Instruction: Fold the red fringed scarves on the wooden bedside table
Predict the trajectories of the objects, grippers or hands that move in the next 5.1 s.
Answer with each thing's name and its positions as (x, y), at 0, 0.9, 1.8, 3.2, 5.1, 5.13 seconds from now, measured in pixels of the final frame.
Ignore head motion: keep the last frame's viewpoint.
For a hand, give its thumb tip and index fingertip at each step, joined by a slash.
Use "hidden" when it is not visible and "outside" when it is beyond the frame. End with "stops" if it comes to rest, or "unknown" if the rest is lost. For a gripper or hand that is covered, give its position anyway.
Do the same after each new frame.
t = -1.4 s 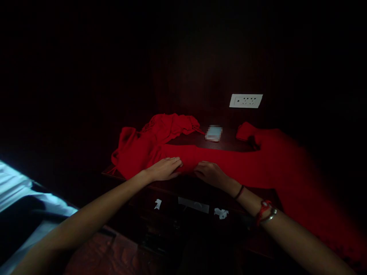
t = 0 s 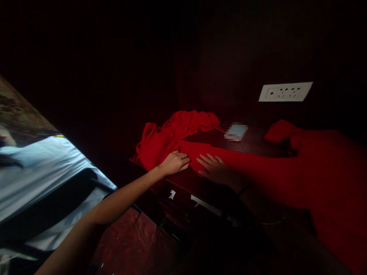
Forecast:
red fringed scarf: (204, 157) (200, 157) (202, 157) (225, 165) (199, 142) (201, 142)
left hand: (188, 165)/(187, 162) (177, 159)/(183, 156) (197, 156)/(196, 148) (210, 152)/(208, 146) (210, 123)/(209, 127) (211, 124)/(210, 128)
right hand: (199, 172)/(197, 159) (200, 172)/(199, 158) (203, 167)/(205, 153) (267, 162)/(273, 149) (213, 132)/(212, 130) (214, 131)/(213, 131)

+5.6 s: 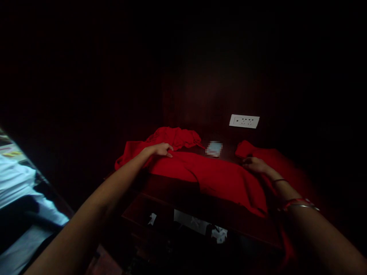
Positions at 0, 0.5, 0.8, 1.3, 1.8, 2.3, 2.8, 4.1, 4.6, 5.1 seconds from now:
red fringed scarf: (201, 171) (194, 162) (201, 163) (186, 161) (201, 162) (185, 151) (181, 172) (181, 160) (192, 171) (204, 176)
left hand: (173, 158)/(173, 156) (176, 155)/(176, 156) (165, 154)/(165, 153) (166, 138)/(167, 140) (173, 156)/(174, 156) (156, 132)/(158, 131) (162, 158)/(160, 158) (154, 138)/(154, 135) (176, 162)/(175, 154) (180, 170)/(183, 163)
right hand: (241, 164)/(241, 164) (218, 148)/(214, 147) (257, 143)/(255, 146) (231, 153)/(230, 146) (228, 124)/(227, 126) (211, 134)/(211, 138) (185, 161)/(182, 155) (188, 143)/(188, 146) (203, 154)/(201, 149) (229, 175)/(228, 161)

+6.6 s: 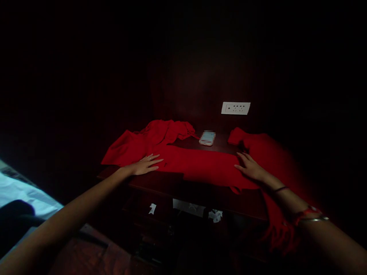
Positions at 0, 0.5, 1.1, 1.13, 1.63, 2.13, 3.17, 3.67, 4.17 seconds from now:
red fringed scarf: (195, 164) (188, 162) (188, 163) (188, 163) (196, 163) (201, 163) (202, 171) (202, 168) (201, 161)
left hand: (159, 168)/(164, 160) (160, 161)/(166, 159) (162, 171)/(167, 167) (163, 171)/(168, 167) (176, 168)/(182, 167) (168, 161)/(174, 160) (198, 161)/(198, 151) (188, 159)/(190, 151) (174, 148)/(175, 146)
right hand: (235, 163)/(236, 153) (200, 176)/(199, 176) (213, 174)/(206, 168) (214, 174)/(205, 168) (230, 167)/(226, 166) (259, 172)/(245, 160) (230, 159)/(231, 154) (237, 153)/(239, 154) (258, 147)/(256, 148)

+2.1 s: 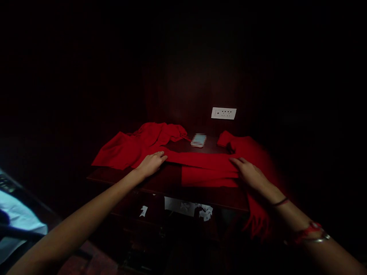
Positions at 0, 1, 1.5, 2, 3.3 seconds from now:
red fringed scarf: (192, 163) (193, 171) (193, 168) (192, 162) (177, 162)
left hand: (160, 162)/(166, 160) (189, 161)/(189, 152) (180, 159)/(182, 152) (166, 150)/(167, 148) (156, 166)/(161, 160)
right hand: (242, 170)/(231, 159) (218, 159)/(219, 155) (225, 154)/(226, 155) (242, 148)/(241, 150) (189, 174)/(185, 166)

